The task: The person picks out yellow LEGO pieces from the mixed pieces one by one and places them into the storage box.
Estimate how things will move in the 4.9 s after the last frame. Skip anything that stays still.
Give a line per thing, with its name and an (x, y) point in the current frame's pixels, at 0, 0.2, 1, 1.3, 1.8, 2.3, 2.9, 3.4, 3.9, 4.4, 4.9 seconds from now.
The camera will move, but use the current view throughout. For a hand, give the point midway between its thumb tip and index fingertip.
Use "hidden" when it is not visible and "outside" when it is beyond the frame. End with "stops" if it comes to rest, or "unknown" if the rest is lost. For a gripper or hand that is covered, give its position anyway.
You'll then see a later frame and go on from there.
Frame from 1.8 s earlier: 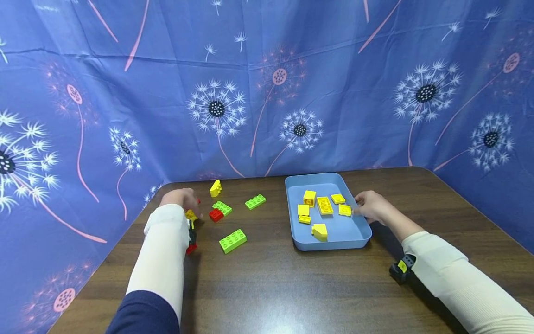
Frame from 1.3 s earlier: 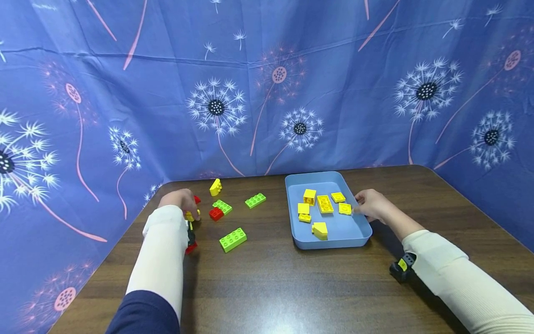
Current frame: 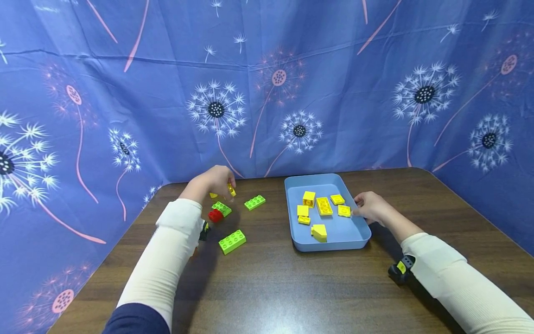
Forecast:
long yellow sloped LEGO brick: (231, 190) (240, 191) (275, 192) (283, 193) (307, 195) (323, 197) (335, 197) stops
left hand: (235, 196) (245, 197) (282, 199) (292, 200) (316, 201) (332, 203) (345, 203) (342, 199) (329, 198) (320, 201) (301, 202)

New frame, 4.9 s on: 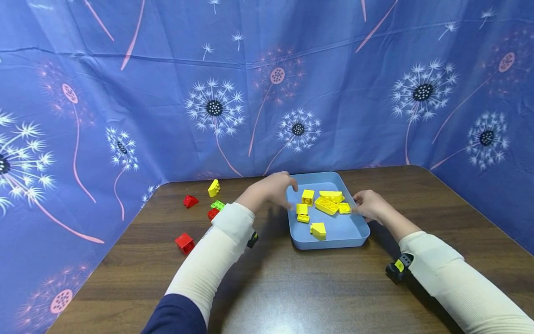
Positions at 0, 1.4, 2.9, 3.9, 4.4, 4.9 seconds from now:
small yellow curved LEGO brick: (214, 187) (214, 187) hidden (234, 172) (253, 164) (272, 163)
left hand: (300, 201) (238, 181) (223, 194) (238, 175) (257, 170) (275, 169)

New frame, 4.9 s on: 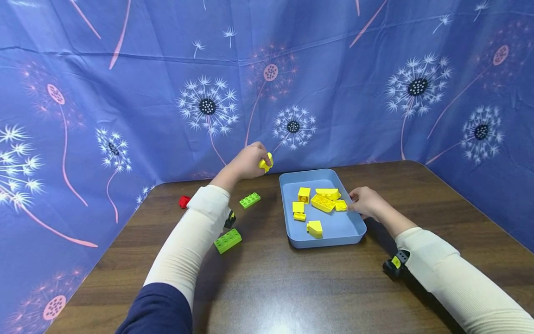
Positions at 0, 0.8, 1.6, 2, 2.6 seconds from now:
small yellow curved LEGO brick: (266, 162) (293, 175) (291, 193) (290, 195) (290, 197)
left hand: (270, 168) (298, 180) (299, 192) (297, 191) unknown

